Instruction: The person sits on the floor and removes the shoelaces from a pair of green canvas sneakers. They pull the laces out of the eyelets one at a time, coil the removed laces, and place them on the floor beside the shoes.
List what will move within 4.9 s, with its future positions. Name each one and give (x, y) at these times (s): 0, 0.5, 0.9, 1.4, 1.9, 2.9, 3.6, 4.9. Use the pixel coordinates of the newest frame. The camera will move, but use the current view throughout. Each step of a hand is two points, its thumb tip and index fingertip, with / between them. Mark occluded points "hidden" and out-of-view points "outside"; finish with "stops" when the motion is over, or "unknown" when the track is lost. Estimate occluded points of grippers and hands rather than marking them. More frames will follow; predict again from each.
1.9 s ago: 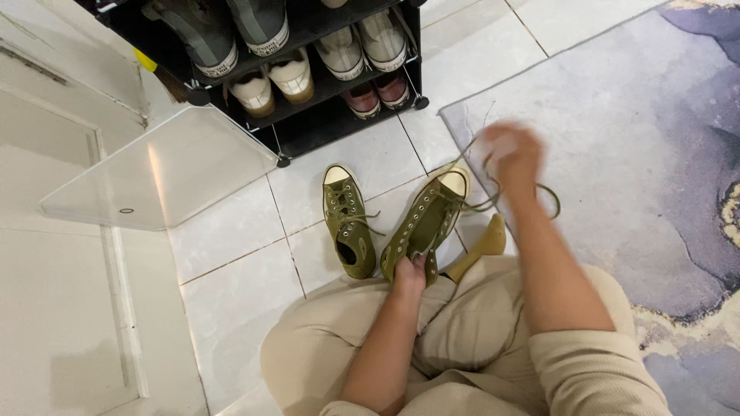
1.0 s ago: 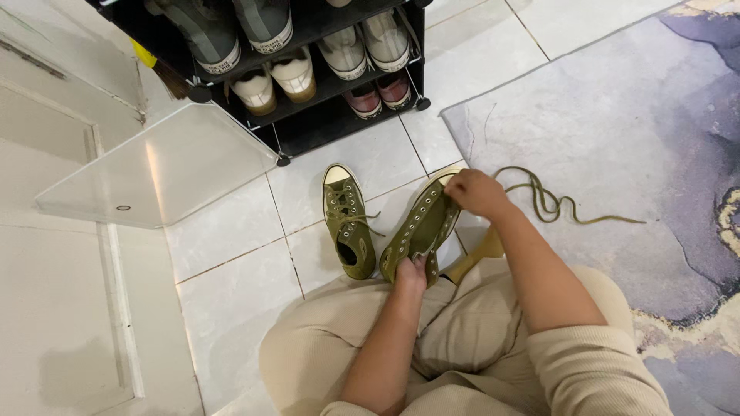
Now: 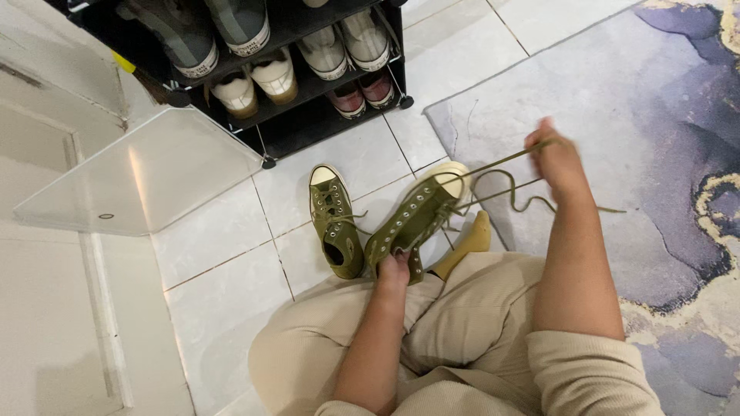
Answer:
green shoelace: (515, 179) (511, 195) (507, 189) (509, 193) (497, 181) (532, 159) (482, 161) (578, 136)
left hand: (382, 236)/(389, 232) (379, 237)/(385, 230) (380, 237)/(387, 230) (381, 237)/(387, 228) (389, 242)/(393, 234) (373, 235)/(381, 230) (442, 210)/(421, 177) (432, 228)/(411, 191)
right hand: (539, 118)/(528, 144) (463, 198)/(458, 190) (458, 214)/(470, 209) (510, 161)/(528, 144) (461, 153)/(465, 123) (607, 132)/(597, 134) (515, 124)/(514, 126) (713, 113)/(675, 123)

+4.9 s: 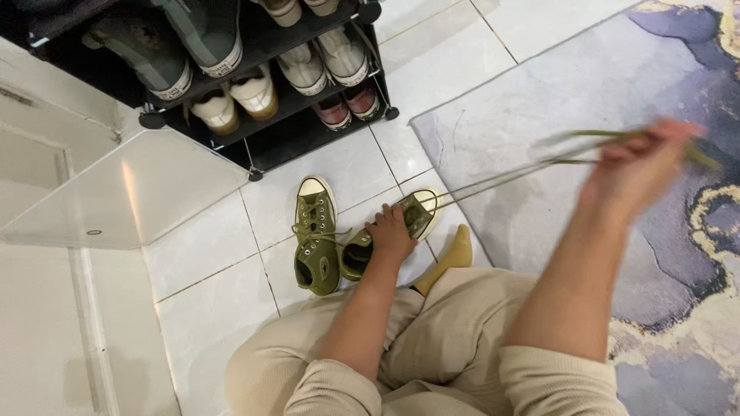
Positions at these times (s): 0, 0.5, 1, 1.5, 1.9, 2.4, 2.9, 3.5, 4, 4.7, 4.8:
green canvas sneaker: (393, 233) (388, 235) (400, 236) (400, 232) (399, 234) (394, 232) (443, 214) stops
green shoelace: (555, 156) (486, 145) (494, 141) (483, 138) (505, 139) (569, 178) (493, 178) (557, 148) (489, 129) (493, 148) (509, 147)
left hand: (415, 243)/(394, 205) (431, 219)/(421, 197) (415, 198)/(414, 196) (380, 174)/(385, 174) (417, 214)/(414, 187) (398, 201)/(403, 199) (477, 207)/(480, 184) (453, 155)/(463, 156) (495, 125)/(504, 137) (395, 130)/(406, 134) (419, 159)/(432, 154)
right hand: (692, 136)/(652, 146) (527, 124)/(507, 136) (536, 118)/(515, 133) (521, 119)/(503, 133) (576, 121)/(546, 139) (677, 147)/(647, 190) (487, 167)/(468, 175) (536, 137)/(515, 153) (457, 164)/(451, 141) (535, 129)/(509, 134) (553, 121)/(522, 129)

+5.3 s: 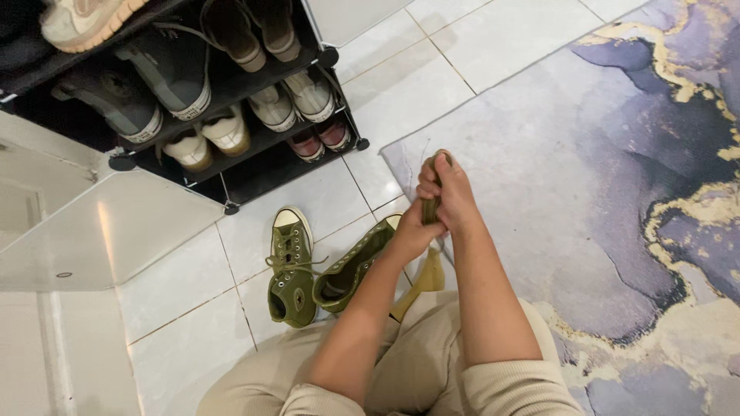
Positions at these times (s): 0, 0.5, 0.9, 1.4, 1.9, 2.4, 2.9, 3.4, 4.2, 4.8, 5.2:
green canvas sneaker: (356, 266) (356, 266) (356, 266) (356, 266) (356, 266) (308, 290) (417, 197) (405, 118) stops
green canvas sneaker: (290, 267) (290, 267) (290, 267) (290, 267) (281, 282) (286, 274) (287, 277) (296, 268) (307, 266) (297, 272) (301, 267)
green shoelace: (431, 199) (394, 190) (401, 172) (415, 180) (444, 175) stops
green shoelace: (289, 258) (289, 258) (289, 258) (289, 258) (289, 258) (289, 258) (289, 258) (284, 262) (314, 245) (252, 274) (258, 264)
left hand: (444, 226)/(440, 199) (384, 184)/(391, 174) (395, 176)/(404, 168) (383, 203)/(386, 190) (270, 302)/(259, 277) (270, 297)/(267, 279) (271, 286)/(272, 271) (290, 274)/(288, 263) (305, 273)/(305, 267) (270, 276)/(246, 264) (279, 280)/(264, 265)
right hand: (441, 153)/(440, 168) (409, 185)/(405, 185) (405, 173)/(390, 173) (413, 179)/(408, 173) (374, 204)/(384, 188) (342, 304)/(338, 300) (402, 159)/(394, 156) (334, 223)/(326, 211) (332, 211)/(337, 221) (301, 286)/(305, 274) (315, 279)/(325, 279)

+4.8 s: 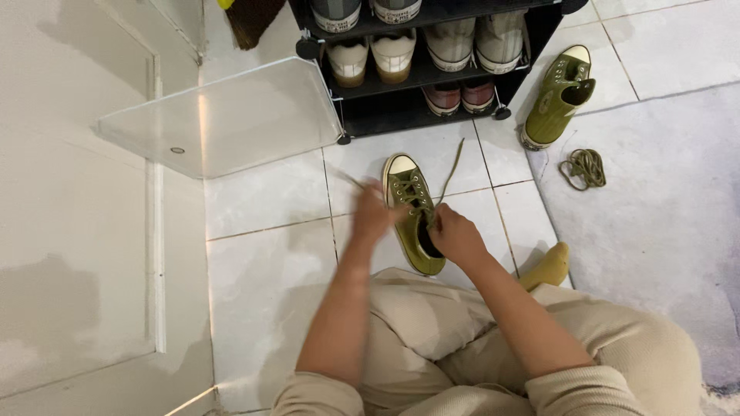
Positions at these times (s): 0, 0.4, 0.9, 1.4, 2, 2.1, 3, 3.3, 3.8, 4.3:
green canvas sneaker: (413, 214) (421, 210) (430, 193) (443, 201) (487, 231) (501, 233) (496, 229) (496, 231) (492, 224) (515, 206)
green shoelace: (413, 199) (432, 191) (432, 191) (455, 194) (503, 231) (506, 232) (514, 222) (516, 223) (538, 227) (560, 231)
left hand: (406, 208)/(382, 189) (409, 214)/(399, 195) (415, 210)/(419, 198) (413, 199)/(418, 192) (462, 239)/(454, 233) (471, 238)/(474, 219) (467, 227)/(476, 219) (464, 219)/(467, 215) (462, 218)/(464, 214) (468, 207)/(474, 201)
right hand: (431, 227)/(436, 217) (451, 225)/(459, 229) (418, 237)/(418, 237) (453, 215)/(447, 216) (508, 224)/(501, 227) (498, 231)/(495, 232) (481, 228)/(474, 235) (489, 222)/(475, 232) (521, 234)/(506, 250) (531, 273)/(519, 288)

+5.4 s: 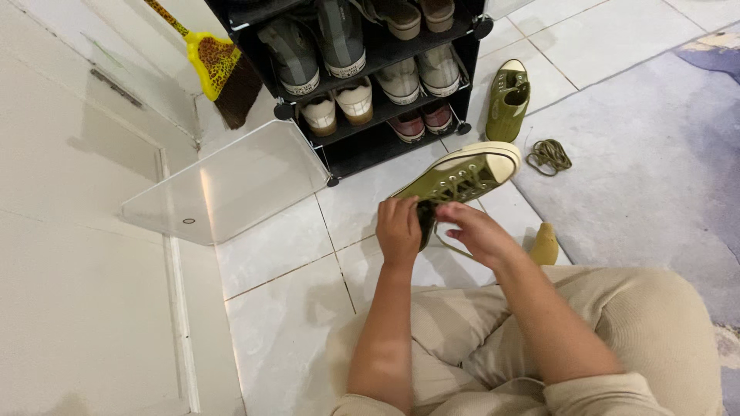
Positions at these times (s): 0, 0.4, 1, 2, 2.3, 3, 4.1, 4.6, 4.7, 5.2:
green canvas sneaker: (454, 185) (502, 199) (481, 238) (484, 238) (485, 235) (481, 235) (487, 232) (488, 230) stops
green shoelace: (453, 202) (490, 209) (477, 250) (487, 230) (482, 230) (479, 231) (497, 230) (493, 225) (493, 232) (503, 224)
left hand: (414, 205)/(416, 198) (431, 208)/(435, 202) (448, 229)/(455, 226) (445, 231)/(453, 223) (453, 243)/(455, 232) (456, 244)/(455, 243) (459, 245)/(455, 236) (459, 243)/(455, 237) (458, 241)/(455, 235) (463, 237)/(458, 238)
right hand: (450, 208)/(443, 209) (488, 214)/(473, 217) (486, 230)/(477, 221) (498, 197)/(512, 194) (512, 193)/(521, 186) (473, 247)/(473, 241) (533, 202)/(526, 202) (481, 257)/(487, 252) (512, 274)/(516, 266) (476, 236)/(479, 231)

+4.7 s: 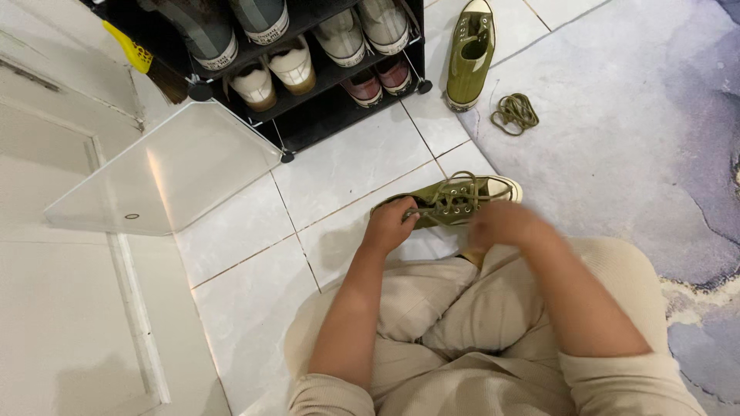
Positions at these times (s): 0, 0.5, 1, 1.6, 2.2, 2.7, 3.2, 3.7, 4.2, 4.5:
green shoelace: (457, 201) (465, 193) (452, 204) (458, 207) (459, 199) (460, 194) (474, 190) (467, 183) (469, 185) (456, 198)
left hand: (417, 215)/(414, 209) (421, 212)/(416, 213) (421, 208)/(421, 202) (419, 208)/(416, 196) (418, 209)/(415, 200) (418, 212)/(413, 198) (421, 212)/(414, 194) (420, 213)/(413, 194) (419, 213)/(409, 190) (416, 211)/(406, 187)
right hand: (476, 246)/(481, 236) (436, 208)/(441, 202) (445, 250)/(453, 250) (456, 179)/(458, 179) (481, 158)/(474, 148) (496, 137)/(491, 137) (441, 194)/(443, 185) (455, 177)/(457, 166) (438, 201)/(442, 197) (456, 237)/(449, 233)

